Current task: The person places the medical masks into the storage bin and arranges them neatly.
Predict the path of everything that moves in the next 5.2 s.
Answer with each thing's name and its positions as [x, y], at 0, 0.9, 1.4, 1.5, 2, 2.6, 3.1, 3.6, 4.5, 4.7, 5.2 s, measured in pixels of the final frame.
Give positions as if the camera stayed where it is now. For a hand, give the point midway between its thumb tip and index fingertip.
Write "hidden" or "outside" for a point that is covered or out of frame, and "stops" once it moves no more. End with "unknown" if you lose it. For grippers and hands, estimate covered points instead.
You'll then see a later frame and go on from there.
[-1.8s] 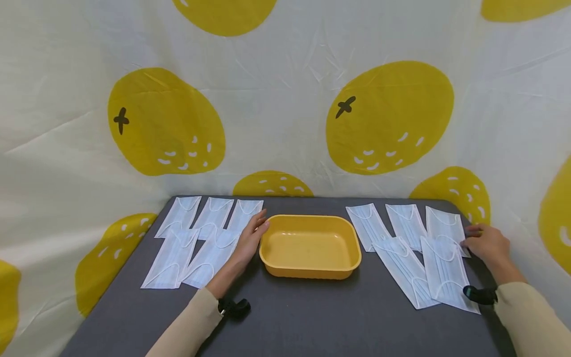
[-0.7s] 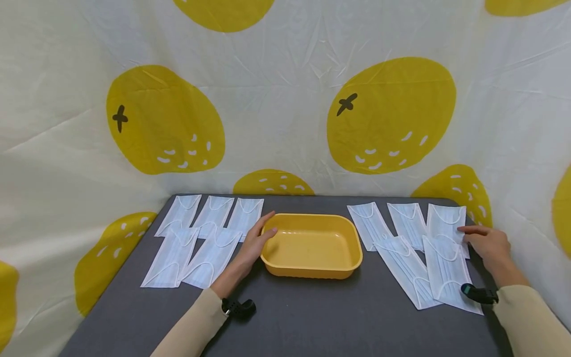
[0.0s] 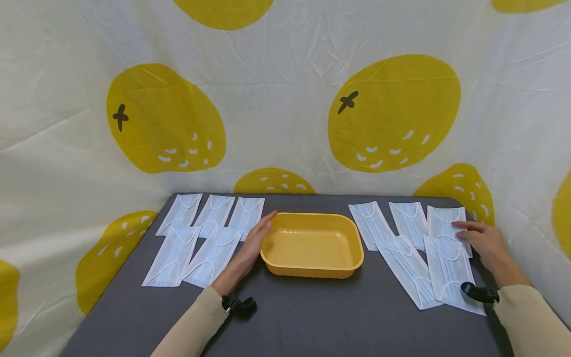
light blue medical mask: [448, 229] [451, 216] [451, 199] [451, 195] [426, 181] [394, 177] [369, 183] [343, 195] [314, 227] [312, 231] [311, 240]
right hand: [466, 228] [472, 216] [472, 198] [470, 194] [446, 179] [412, 174] [384, 181] [357, 190] [322, 220] [320, 224] [317, 233]

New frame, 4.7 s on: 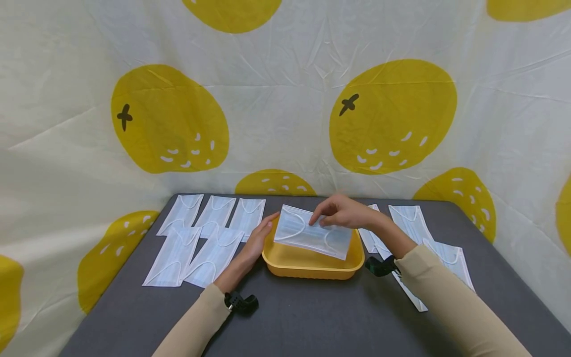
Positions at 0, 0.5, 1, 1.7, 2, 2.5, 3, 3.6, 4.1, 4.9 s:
light blue medical mask: [313, 232] [312, 240] stops
right hand: [321, 225] [318, 234] [317, 237] [317, 237] [316, 235] stops

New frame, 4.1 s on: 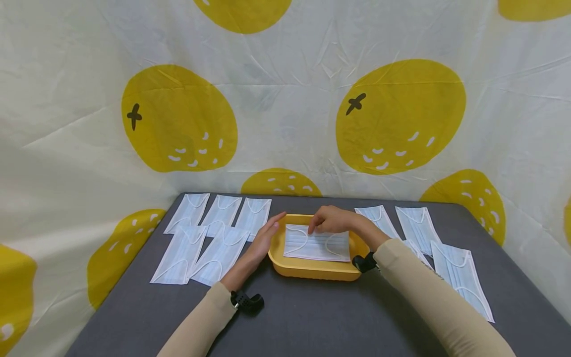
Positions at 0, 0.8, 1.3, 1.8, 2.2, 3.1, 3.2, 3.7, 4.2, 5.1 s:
right hand: [318, 233] [322, 232] [320, 230] [319, 228] [321, 225] [367, 212] [375, 213] [420, 221] [442, 227] [465, 248]

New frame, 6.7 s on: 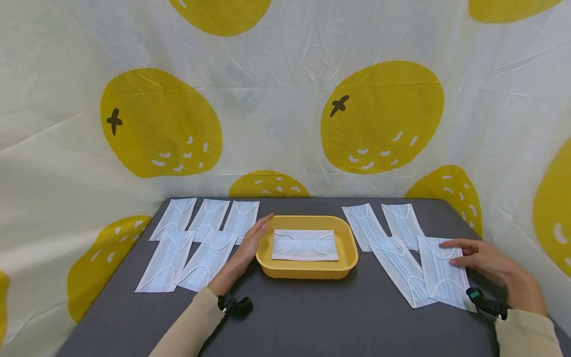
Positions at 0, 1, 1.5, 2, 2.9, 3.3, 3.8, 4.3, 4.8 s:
light blue medical mask: [444, 272] [444, 254] [433, 243] [422, 234] [402, 224] [395, 213] [390, 216] [366, 217] [350, 215]
right hand: [449, 256] [449, 235] [438, 226] [431, 218] [417, 215] [412, 213] [399, 212] [383, 207] [356, 201]

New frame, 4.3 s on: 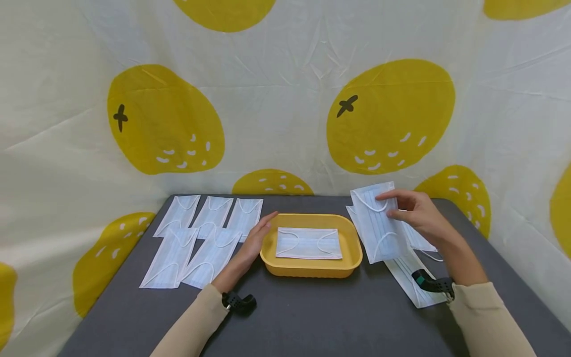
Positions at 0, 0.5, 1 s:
light blue medical mask: [379, 222] [358, 217] [340, 214]
right hand: [388, 207] [361, 201] [338, 201]

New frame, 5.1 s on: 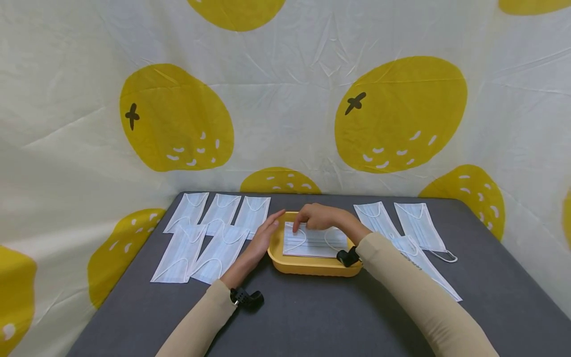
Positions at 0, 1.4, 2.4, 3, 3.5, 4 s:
right hand: [308, 229] [306, 233] [302, 232] [304, 229] [308, 222] [336, 213]

